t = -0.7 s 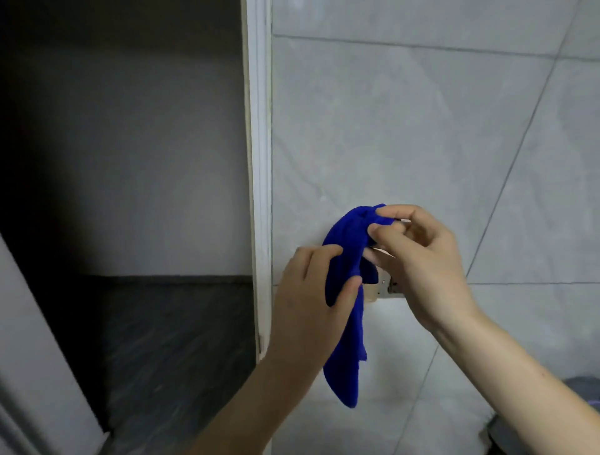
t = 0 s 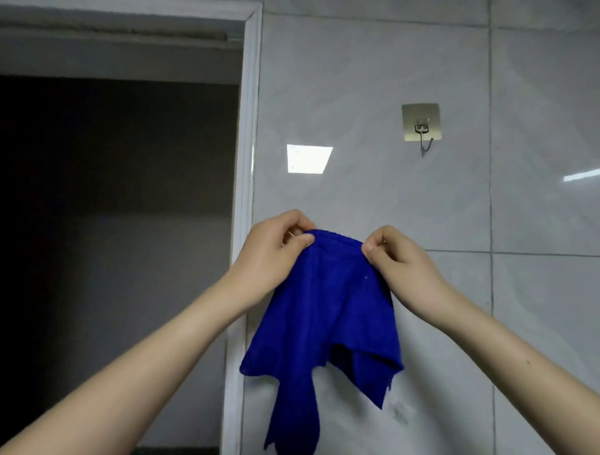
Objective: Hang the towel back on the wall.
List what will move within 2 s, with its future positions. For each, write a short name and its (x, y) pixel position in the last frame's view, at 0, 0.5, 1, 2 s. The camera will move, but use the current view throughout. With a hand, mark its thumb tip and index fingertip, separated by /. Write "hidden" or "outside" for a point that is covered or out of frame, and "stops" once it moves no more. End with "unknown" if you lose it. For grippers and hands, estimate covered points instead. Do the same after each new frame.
blue towel: (321, 314) (400, 228) (430, 193) (432, 221)
left hand: (306, 235)/(317, 239) (379, 155)/(387, 156) (416, 115)/(418, 117) (423, 152)/(420, 150)
right hand: (367, 245)/(365, 257) (437, 160)/(434, 156) (457, 117)/(450, 120) (463, 147)/(452, 150)

